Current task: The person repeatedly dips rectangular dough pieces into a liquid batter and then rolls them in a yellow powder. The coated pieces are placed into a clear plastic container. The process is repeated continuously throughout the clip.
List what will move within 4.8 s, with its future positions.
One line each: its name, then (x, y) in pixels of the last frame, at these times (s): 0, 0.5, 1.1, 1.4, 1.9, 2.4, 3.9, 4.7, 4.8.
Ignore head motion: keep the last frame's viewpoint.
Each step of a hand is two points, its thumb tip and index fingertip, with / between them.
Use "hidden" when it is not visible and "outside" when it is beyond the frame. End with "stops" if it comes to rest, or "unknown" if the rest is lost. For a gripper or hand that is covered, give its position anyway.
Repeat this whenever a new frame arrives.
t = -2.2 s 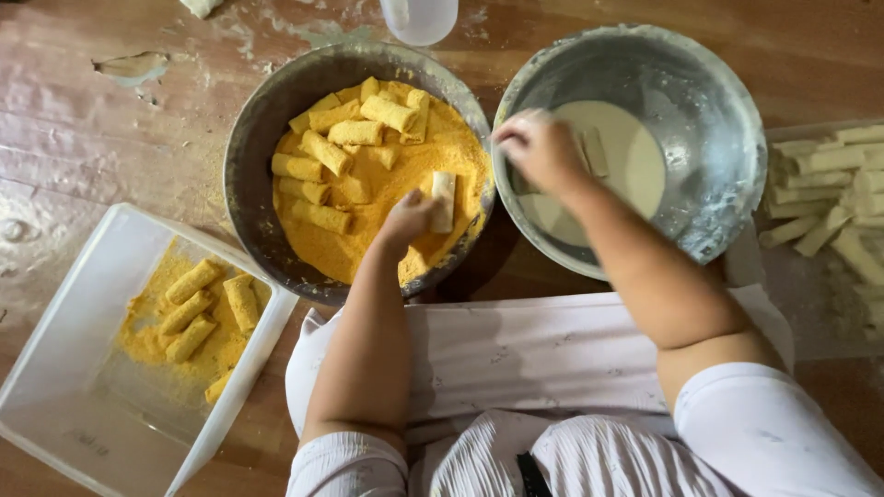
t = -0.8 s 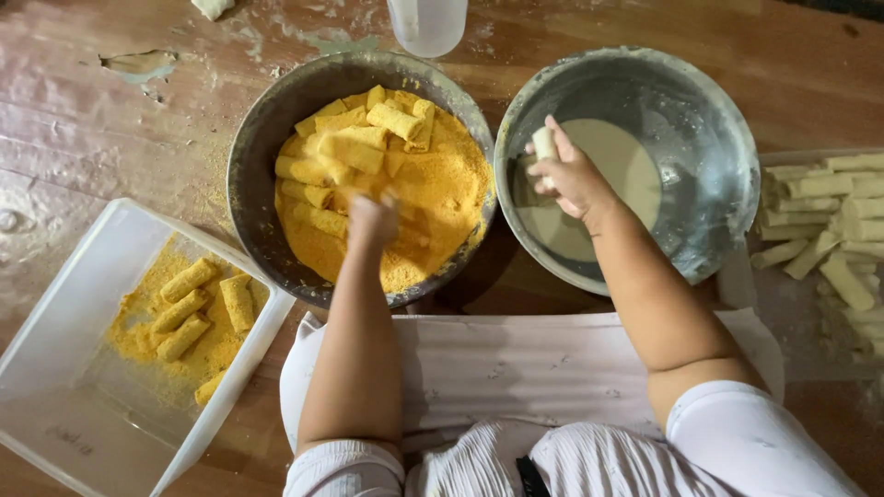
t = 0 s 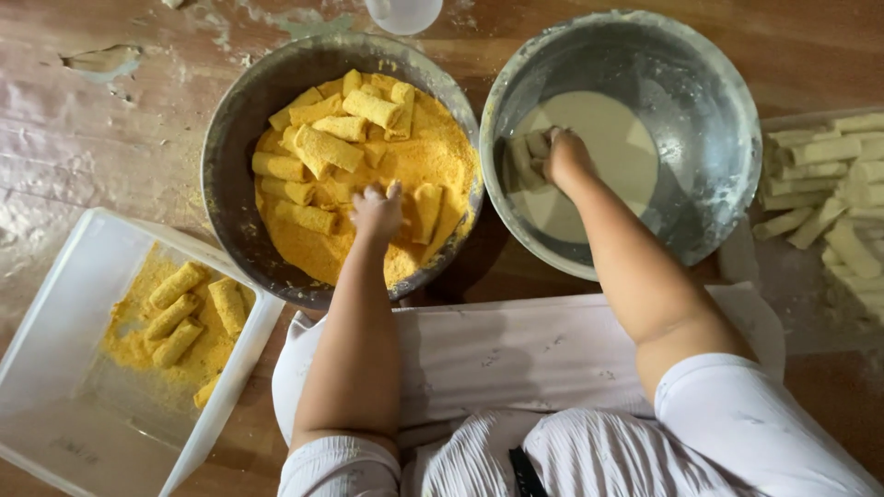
dough roll: (427, 211) (438, 208) (332, 109) (340, 75) stops
dough roll: (541, 142) (608, 140) (614, 108) (615, 107) (612, 85) (451, 183) (341, 122) stops
dough roll: hidden hidden hidden hidden (571, 150) hidden (523, 131) (427, 205) (427, 205)
left hand: (400, 182)/(380, 192) (441, 239)/(431, 203) (374, 161)/(362, 156) (438, 198)/(435, 186) (434, 217)/(400, 200) (442, 185)/(430, 184) (376, 174)/(373, 183) (403, 179)/(382, 190) (403, 173)/(397, 181)
right hand: (543, 148)/(550, 139) (607, 144)/(619, 140) (593, 98)/(595, 93) (630, 75)/(600, 99) (581, 102)/(608, 71) (497, 140)/(494, 134) (517, 166)/(508, 120) (560, 154)/(565, 142) (565, 152)/(567, 144)

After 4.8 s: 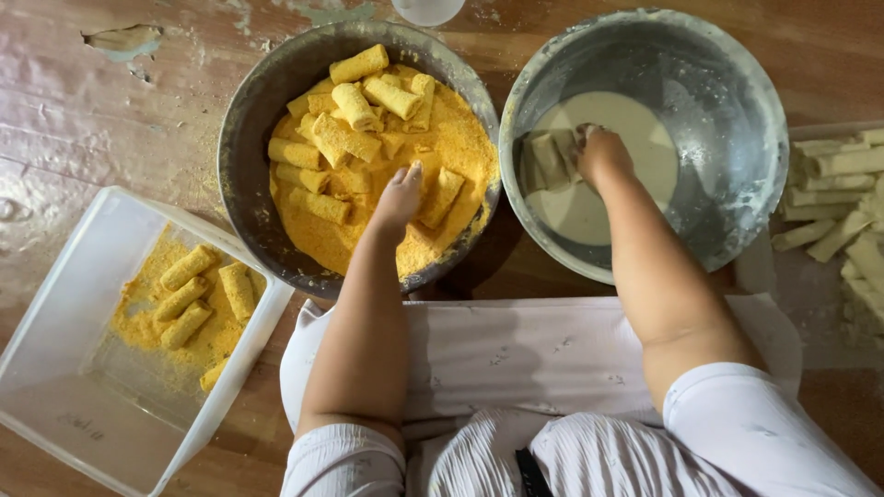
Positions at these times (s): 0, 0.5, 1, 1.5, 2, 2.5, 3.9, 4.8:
dough roll: (441, 197) (449, 196) (317, 208) (336, 231) stops
dough roll: (569, 149) (572, 139) (589, 128) (633, 97) (642, 89) (445, 180) (281, 193) (292, 191)
dough roll: hidden hidden hidden hidden hidden hidden (616, 134) (458, 191)
left hand: (417, 163)/(411, 171) (444, 220)/(449, 184) (419, 166)/(400, 133) (451, 199)/(431, 169) (445, 204)/(421, 185) (453, 202)/(432, 186) (422, 161)/(403, 133) (458, 178)/(449, 173)
right hand: (582, 149)/(585, 140) (580, 141)/(582, 130) (599, 91)/(579, 104) (634, 48)/(634, 46) (618, 124)/(643, 75) (539, 121)/(543, 120) (611, 100)/(611, 98) (521, 126)/(513, 120)

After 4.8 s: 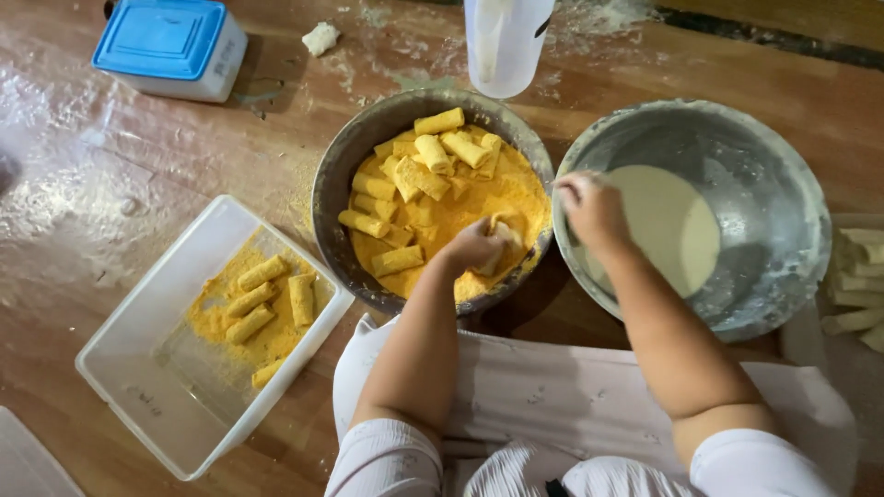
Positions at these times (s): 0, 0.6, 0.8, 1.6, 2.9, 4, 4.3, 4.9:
dough roll: (499, 244) (489, 243) (487, 236) (369, 189) (369, 207) stops
dough roll: hidden (585, 210) (573, 214) (607, 190) (486, 243) (371, 191) stops
dough roll: hidden hidden hidden (570, 221) (578, 201) (513, 221) (506, 217) (513, 228)
left hand: (500, 233)/(492, 228) (471, 205)/(470, 211) (496, 258)/(481, 237) (423, 202)/(373, 196) (489, 223)/(480, 218) (489, 208)/(470, 223) (507, 235)/(490, 212) (509, 202)/(491, 205)
right hand: (561, 194)/(555, 188) (582, 221)/(583, 216) (559, 234)/(563, 226) (594, 180)/(600, 170) (577, 212)/(585, 202) (531, 212)/(524, 203) (612, 192)/(611, 185) (671, 220)/(670, 214)

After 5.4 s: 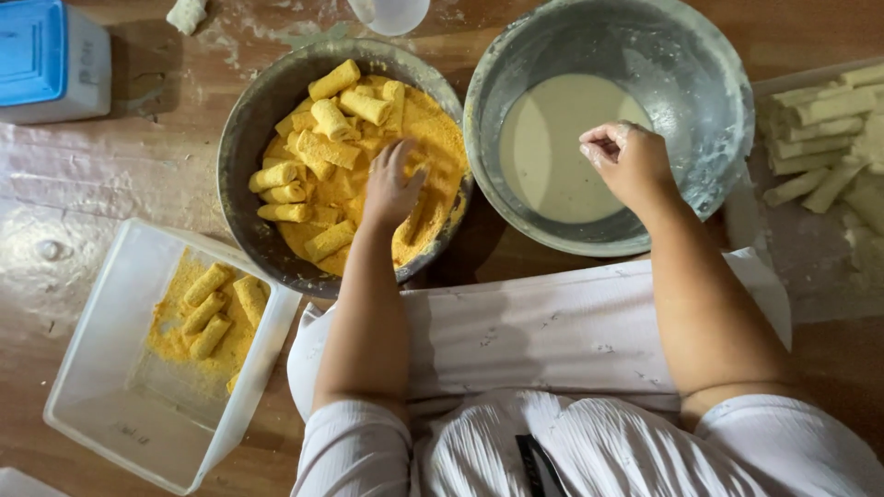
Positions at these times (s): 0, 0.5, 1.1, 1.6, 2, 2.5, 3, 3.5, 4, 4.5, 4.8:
dough roll: (329, 240) (329, 240) (333, 235) (373, 226) (392, 213) (401, 219) (396, 212) (390, 204) hidden hidden hidden
dough roll: (414, 215) (416, 211) (414, 212) (414, 212) (414, 212) (414, 212) (424, 214) (395, 207) stops
left hand: (424, 177)/(407, 151) (415, 200)/(394, 200) (335, 245)/(303, 242) (380, 220)/(363, 239) (364, 182)/(379, 198) (404, 214)/(397, 213) (422, 169)/(421, 166) (374, 171)/(374, 192) (439, 205)/(400, 185) (421, 199)/(375, 176) (427, 184)/(404, 186)
right hand: (587, 150)/(588, 143) (586, 153)/(584, 146) (592, 159)/(588, 149) (590, 164)/(585, 152) (594, 170)/(590, 156) (583, 164)/(584, 151) (584, 172)/(577, 158) (576, 168)/(567, 154) (576, 159)/(579, 140) (587, 156)/(585, 138) (589, 156)/(587, 137)

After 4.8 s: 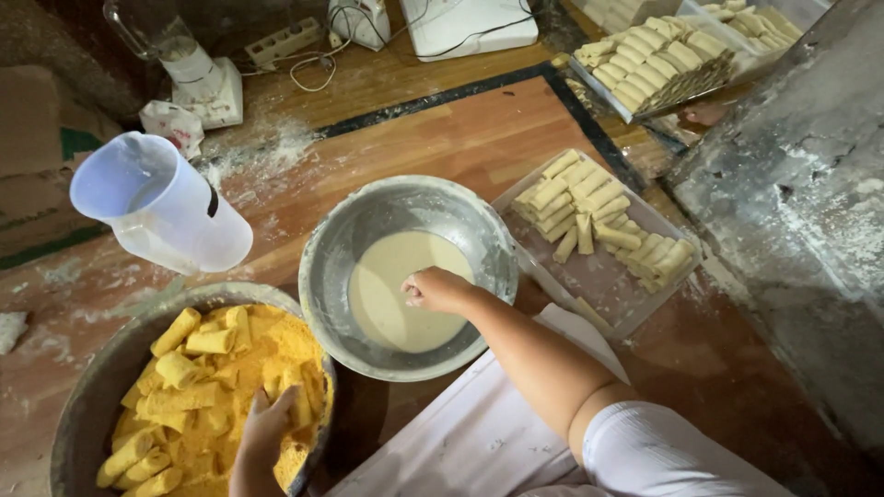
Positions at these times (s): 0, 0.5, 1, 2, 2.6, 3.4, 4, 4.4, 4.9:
dough roll: hidden (243, 426) (239, 425) (228, 424) outside outside stops
dough roll: (155, 485) (155, 485) (155, 485) (155, 485) (155, 485) (155, 485) (157, 458) hidden hidden
dough roll: (145, 467) (145, 467) (145, 467) (145, 467) (145, 467) (145, 467) (148, 447) hidden hidden
dough roll: (126, 457) (126, 457) (126, 457) (126, 457) (126, 457) (143, 443) (138, 442) hidden hidden
dough roll: (250, 430) (250, 430) (251, 424) (251, 413) outside outside stops
left hand: (293, 385)/(276, 396) (255, 418)/(237, 415) (287, 391)/(246, 382) (294, 398)/(246, 391) outside outside/(114, 444) (177, 474)/(128, 447) (275, 422)/(240, 407) (290, 368)/(281, 338)
right hand: (410, 303)/(405, 290) (393, 311)/(389, 298) (395, 311)/(388, 300) (402, 313)/(395, 301) (395, 308)/(393, 296) (405, 312)/(404, 298) (398, 305)/(396, 291) (392, 312)/(389, 294) (397, 312)/(394, 298)

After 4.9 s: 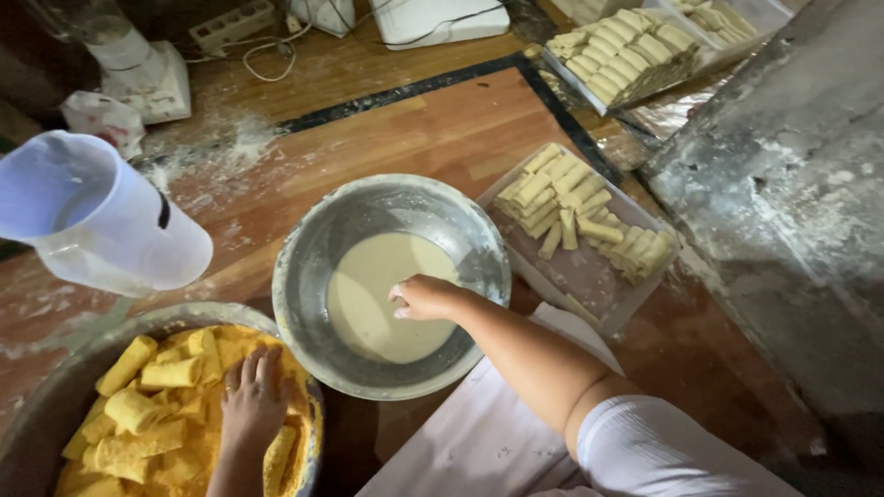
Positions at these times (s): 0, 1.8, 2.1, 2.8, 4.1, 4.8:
right hand: (397, 315)/(392, 301) (395, 303)/(394, 291) (394, 306)/(390, 292) (366, 303)/(364, 288) (368, 299)/(367, 286) (364, 295)/(361, 282)

